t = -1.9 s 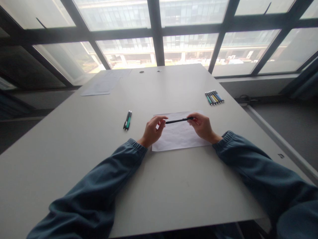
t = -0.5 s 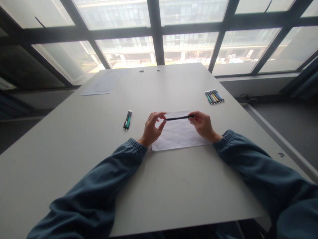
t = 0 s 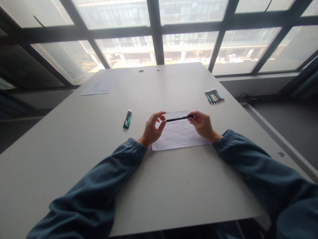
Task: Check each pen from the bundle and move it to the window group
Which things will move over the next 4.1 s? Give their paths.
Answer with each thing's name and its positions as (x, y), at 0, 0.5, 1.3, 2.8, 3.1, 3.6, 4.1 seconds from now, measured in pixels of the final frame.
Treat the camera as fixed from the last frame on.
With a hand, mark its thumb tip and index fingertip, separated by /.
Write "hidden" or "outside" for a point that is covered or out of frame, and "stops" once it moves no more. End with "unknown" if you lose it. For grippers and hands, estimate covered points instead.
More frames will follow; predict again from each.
black pen barrel: (179, 119) (179, 119) (189, 112) (179, 118) stops
thin pen refill: hidden hidden (169, 115) (176, 127) (176, 126) (180, 122) (180, 124)
left hand: (166, 121)/(165, 114) (164, 119)/(167, 117) (161, 117)/(163, 117) (171, 127)/(172, 128) (171, 126)/(172, 126) (167, 122)/(167, 123) (168, 124)/(168, 120)
right hand: (188, 118)/(187, 116) (188, 119)/(188, 116) (197, 111)/(198, 110) (188, 118)/(186, 117) (181, 127)/(180, 127) (185, 122)/(183, 125) (185, 123)/(183, 125)

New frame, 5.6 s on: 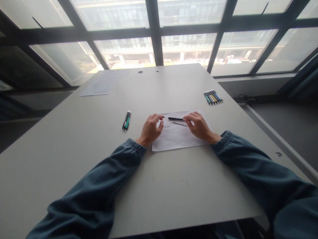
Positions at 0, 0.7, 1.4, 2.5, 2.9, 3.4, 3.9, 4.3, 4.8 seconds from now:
left hand: (162, 122)/(165, 118) (165, 122)/(166, 123) (166, 126)/(166, 126) (166, 123)/(166, 123) (165, 122)/(165, 122) (167, 123)/(167, 124) (170, 127)/(169, 127) (171, 127)/(171, 127) (160, 118)/(164, 115)
right hand: (186, 120)/(183, 121) (188, 118)/(185, 119) (184, 124)/(184, 125) (186, 120)/(185, 122) (185, 121)/(184, 124) (184, 123)/(183, 126) (182, 127)/(182, 129) (181, 127)/(181, 130) (183, 125)/(183, 128)

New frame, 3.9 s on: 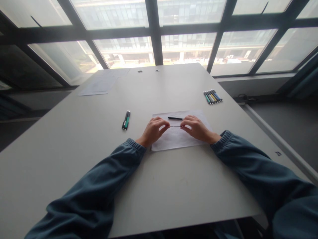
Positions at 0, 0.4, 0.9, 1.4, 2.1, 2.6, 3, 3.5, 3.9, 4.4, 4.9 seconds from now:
black pen barrel: (178, 119) (178, 119) (178, 119) (178, 119) (178, 119) (178, 119) (178, 119) (178, 119) (180, 121) (184, 115) (189, 113)
thin pen refill: (175, 126) (175, 127) (176, 124) (176, 123) (177, 122) (176, 123) (176, 125) (176, 127) (177, 127) (175, 123) (167, 113)
small conical pen tip: hidden hidden (162, 124) (162, 124) (165, 121) (169, 121) (169, 124) hidden hidden hidden hidden
left hand: (170, 126)/(169, 127) (170, 126)/(170, 127) (160, 118)/(164, 115) (164, 125)/(163, 122) (166, 121)/(167, 121) (169, 124)/(171, 120) (171, 127)/(171, 125) (170, 126)/(170, 127) (170, 126)/(171, 127) (168, 124)/(168, 124) (159, 116)/(160, 117)
right hand: (181, 127)/(181, 129) (181, 127)/(181, 130) (183, 124)/(182, 127) (183, 124)/(182, 127) (184, 122)/(183, 125) (182, 124)/(182, 127) (181, 126)/(182, 128) (189, 117)/(185, 116) (184, 123)/(186, 123) (188, 117)/(185, 118) (192, 115)/(189, 114)

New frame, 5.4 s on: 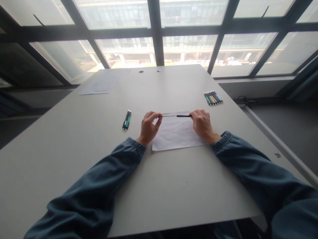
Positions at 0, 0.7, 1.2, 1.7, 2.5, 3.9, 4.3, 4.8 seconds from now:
black pen barrel: (188, 116) (180, 120) stops
left hand: (162, 117)/(163, 118) (167, 121)/(167, 123) (168, 122)/(168, 123) (169, 124)/(167, 122) (169, 124)/(169, 122) (170, 125)/(170, 123) (172, 127)/(168, 115) (165, 119)/(163, 129)
right hand: (193, 117)/(189, 117) (186, 121)/(183, 120) (186, 121)/(182, 120) (186, 121)/(183, 120) (186, 120)/(183, 119) (185, 121)/(181, 121) stops

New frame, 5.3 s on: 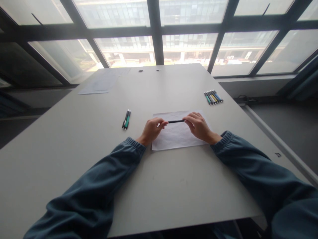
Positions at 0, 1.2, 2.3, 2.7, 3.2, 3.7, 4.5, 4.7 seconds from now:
left hand: (169, 122)/(165, 127) (166, 120)/(163, 130) (166, 120)/(167, 120) (166, 119)/(163, 131) (167, 121)/(164, 128) (169, 123)/(167, 125) (169, 123)/(167, 128) (169, 124)/(168, 129)

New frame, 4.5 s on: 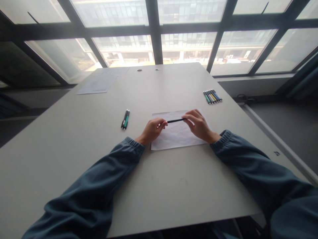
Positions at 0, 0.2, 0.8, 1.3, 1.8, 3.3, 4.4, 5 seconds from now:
black pen barrel: (178, 120) (178, 121) (176, 120) (173, 118) (172, 117) (204, 101) (203, 98) (203, 98)
left hand: (168, 122)/(166, 127) (168, 123)/(167, 129) (169, 125)/(169, 120) (161, 115)/(161, 116) (159, 114)/(159, 115) (160, 114)/(164, 116) stops
right hand: (185, 120)/(181, 119) (185, 120)/(181, 119) (184, 120)/(181, 119) (183, 121)/(181, 120) (185, 120)/(183, 122) (208, 108)/(208, 110) (208, 104)/(207, 106) (208, 104)/(207, 106)

